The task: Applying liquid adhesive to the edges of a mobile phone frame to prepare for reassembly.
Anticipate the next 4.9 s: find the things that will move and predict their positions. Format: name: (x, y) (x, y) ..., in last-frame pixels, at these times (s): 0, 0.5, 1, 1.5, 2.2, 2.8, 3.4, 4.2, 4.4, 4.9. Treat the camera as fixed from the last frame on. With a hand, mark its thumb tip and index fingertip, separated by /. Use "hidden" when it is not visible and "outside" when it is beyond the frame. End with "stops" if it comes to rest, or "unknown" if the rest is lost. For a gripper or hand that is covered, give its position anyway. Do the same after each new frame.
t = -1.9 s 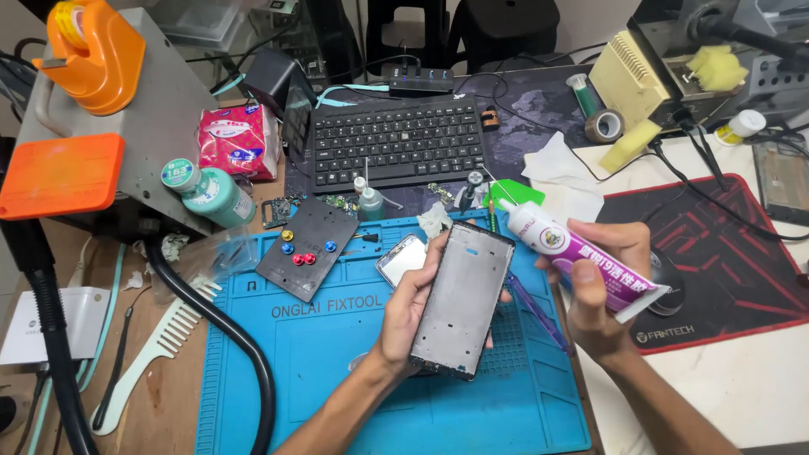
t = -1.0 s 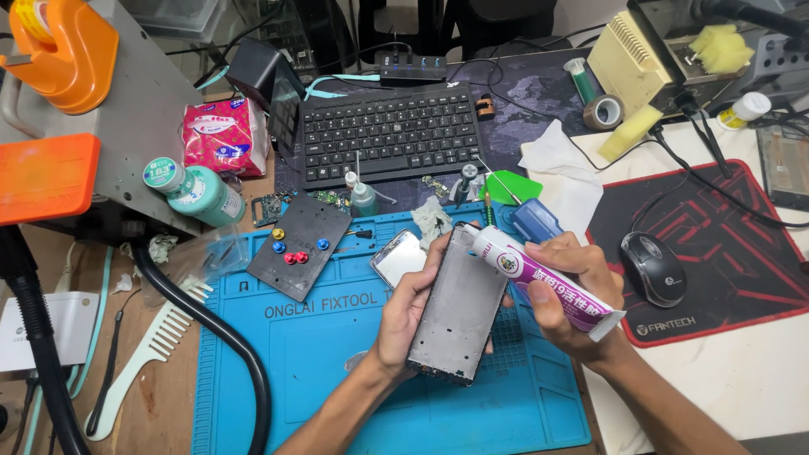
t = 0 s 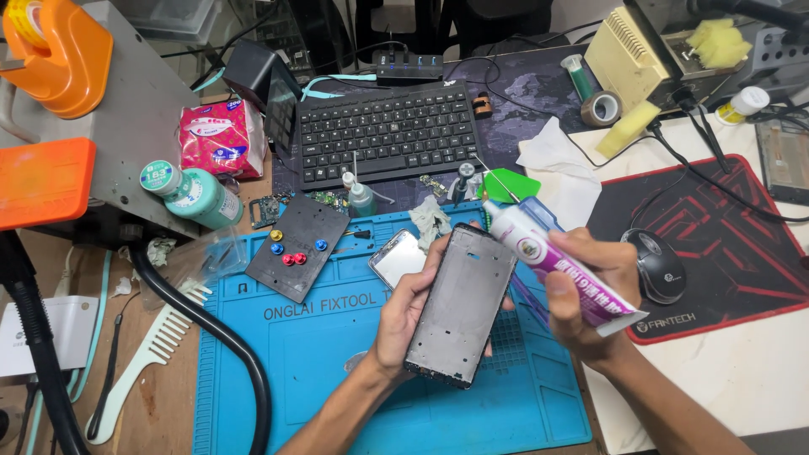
gray phone frame with black edges: (460, 306) (429, 286) (399, 265) (420, 286) (442, 304) (435, 283) (421, 262) (431, 268) stops
purple and white adhesive tube: (565, 270) (556, 219) (485, 285) (497, 300) (502, 310) stops
blue rotary glue remover tool: (541, 220) (541, 220) (541, 220) (541, 220) (548, 255) (555, 236) (516, 298) stops
left hand: (436, 273)/(479, 234) (405, 241)/(448, 231) (364, 231)/(443, 239) (388, 241)/(469, 255) (426, 255)/(465, 244) (404, 248)/(446, 215) (387, 238)/(416, 204) (398, 246)/(430, 209) stops
right hand: (553, 268)/(556, 239) (565, 223)/(554, 209) (480, 304)/(473, 294) (486, 298)/(480, 280) (541, 218)/(535, 203) (520, 236)/(544, 200) (504, 298)/(484, 261) stops

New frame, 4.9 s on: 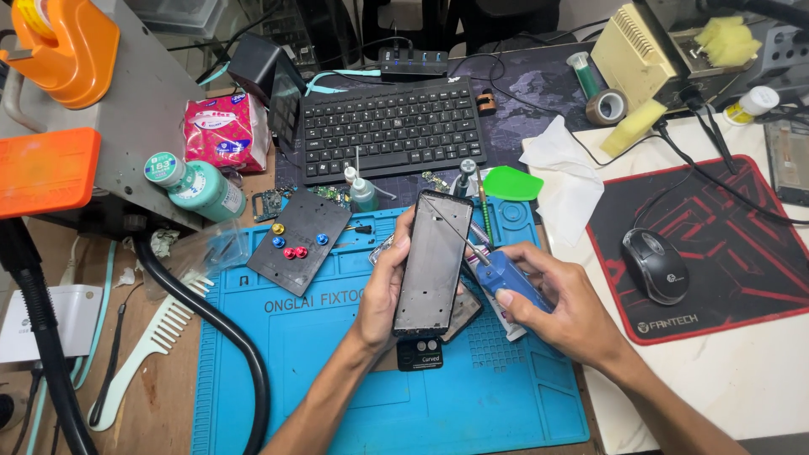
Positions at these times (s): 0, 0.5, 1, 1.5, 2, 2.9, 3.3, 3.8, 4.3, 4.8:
gray phone frame with black edges: (434, 263) (433, 264) (434, 264) (435, 264) (433, 265) (434, 268) (436, 267) (434, 267) (454, 282) (446, 273)
blue rotary glue remover tool: (514, 288) (514, 288) (517, 288) (516, 288) (515, 291) (523, 288) (524, 289) (535, 281) (580, 229) (569, 232)
left hand: (403, 241)/(434, 204) (402, 241)/(432, 203) (404, 243)/(437, 205) (403, 244)/(434, 206) (401, 241)/(432, 203) (399, 239)/(436, 202) (403, 245)/(437, 204) (399, 244)/(436, 208) (426, 246)/(462, 211) (415, 237)/(452, 200)
right hand: (499, 293)/(489, 260) (500, 294)/(491, 258) (501, 293)/(493, 257) (500, 294)/(491, 256) (499, 297)/(490, 258) (510, 295)/(501, 257) (510, 296)/(500, 259) (519, 287)/(510, 248) (547, 228)/(578, 190) (539, 231)/(562, 183)

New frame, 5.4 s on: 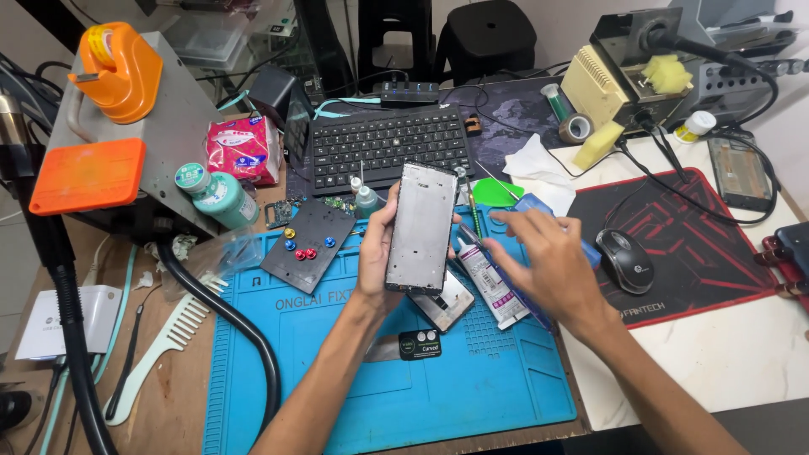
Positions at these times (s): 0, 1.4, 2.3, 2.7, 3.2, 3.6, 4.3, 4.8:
gray phone frame with black edges: (421, 227) (420, 245) (424, 245) (426, 246) (426, 247) (427, 248) (432, 251) (441, 257)
purple and white adhesive tube: (493, 286) (483, 273) (493, 259) (501, 257) (505, 254) (499, 257) (519, 218) (537, 242)
left hand: (392, 203)/(419, 175) (390, 216)/(419, 191) (395, 221)/(426, 194) (394, 222)/(426, 198) (397, 223)/(428, 199) (400, 223)/(430, 198) (405, 223)/(435, 200) (423, 235)/(450, 208)
right hand: (488, 245)/(489, 218) (465, 274)/(471, 241) (488, 247)/(490, 221) (495, 244)/(497, 218) (497, 241)/(493, 218) (491, 260)/(491, 206) (504, 259)/(502, 188) (519, 247)/(528, 219)

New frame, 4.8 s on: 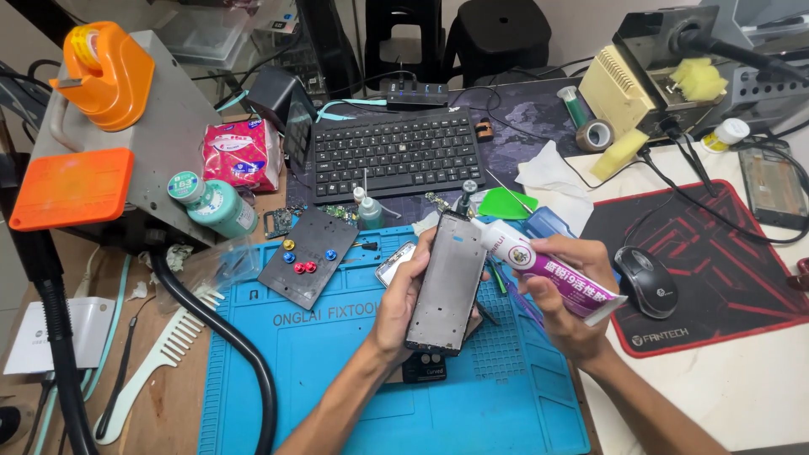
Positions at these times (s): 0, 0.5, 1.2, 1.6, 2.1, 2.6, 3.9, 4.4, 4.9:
gray phone frame with black edges: (446, 283) (451, 292) (456, 297) (457, 299) (457, 299) (457, 300) (457, 290) (460, 276) (463, 257)
purple and white adhesive tube: (552, 272) (551, 276) (544, 276) (544, 277) (543, 280) (541, 281) (584, 268) (609, 231) (587, 256)
left hand: (427, 260)/(457, 229) (427, 262)/(460, 232) (430, 265)/(470, 238) (431, 269)/(473, 240) (431, 270)/(474, 241) (432, 270)/(475, 241) (431, 252)/(483, 239) (438, 241)/(475, 217) (453, 211)/(489, 209)
right hand: (533, 277)/(543, 244) (555, 273)/(548, 249) (547, 276)/(546, 261) (549, 272)/(547, 257) (546, 272)/(543, 256) (543, 278)/(541, 263) (593, 263)/(578, 241) (615, 229)/(607, 207) (585, 256)/(589, 227)

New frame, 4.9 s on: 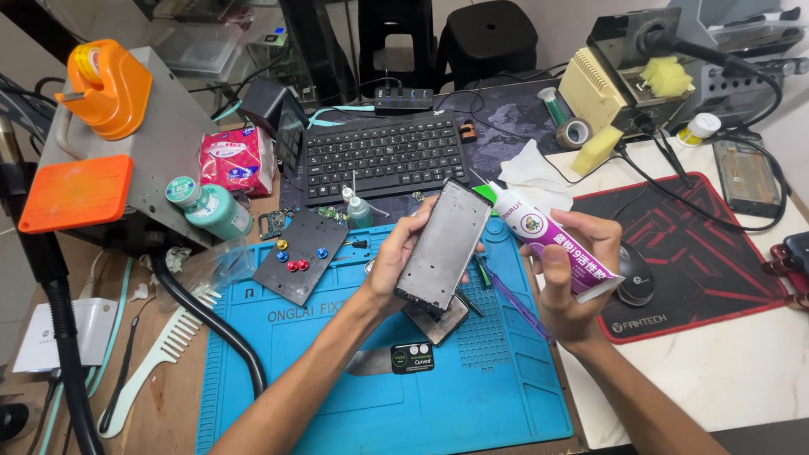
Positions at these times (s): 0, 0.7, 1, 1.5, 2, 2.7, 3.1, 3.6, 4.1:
purple and white adhesive tube: (556, 243) (508, 250) (513, 273) (486, 307) (504, 295) (486, 306) stops
left hand: (433, 204)/(468, 202) (411, 200)/(456, 210) (415, 198)/(459, 203) (414, 198)/(467, 204) (431, 210)/(471, 243) (433, 213)/(464, 225) (435, 213)/(467, 226) (435, 214)/(464, 230) (436, 214)/(467, 233)
right hand: (553, 242)/(559, 216) (500, 250)/(506, 228) (499, 275)/(508, 251) (476, 321)/(489, 291) (491, 307)/(499, 276) (476, 313)/(474, 284) stops

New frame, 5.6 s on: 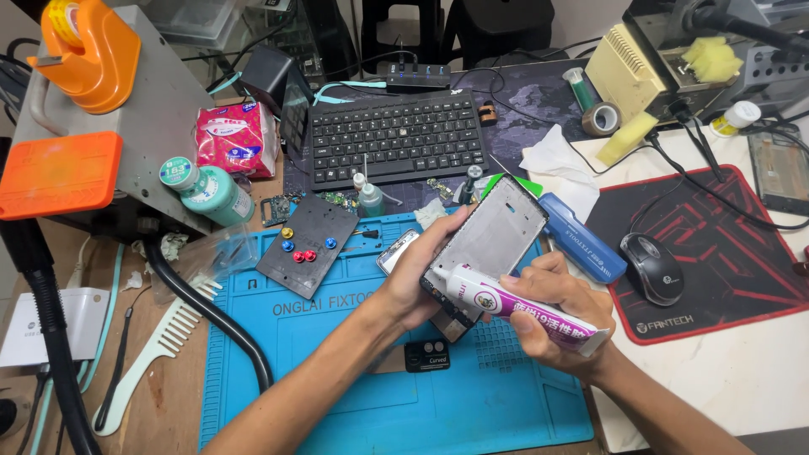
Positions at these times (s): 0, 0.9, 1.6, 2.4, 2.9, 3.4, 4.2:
left hand: (471, 209)/(514, 237) (470, 209)/(513, 230) (469, 208)/(511, 227) (467, 208)/(508, 214) (465, 208)/(507, 228) (471, 209)/(512, 221) (472, 211)/(512, 228)
right hand: (513, 313)/(511, 286) (514, 313)/(514, 286) (516, 321)/(518, 287) (524, 310)/(528, 285) (517, 313)/(519, 285) stops

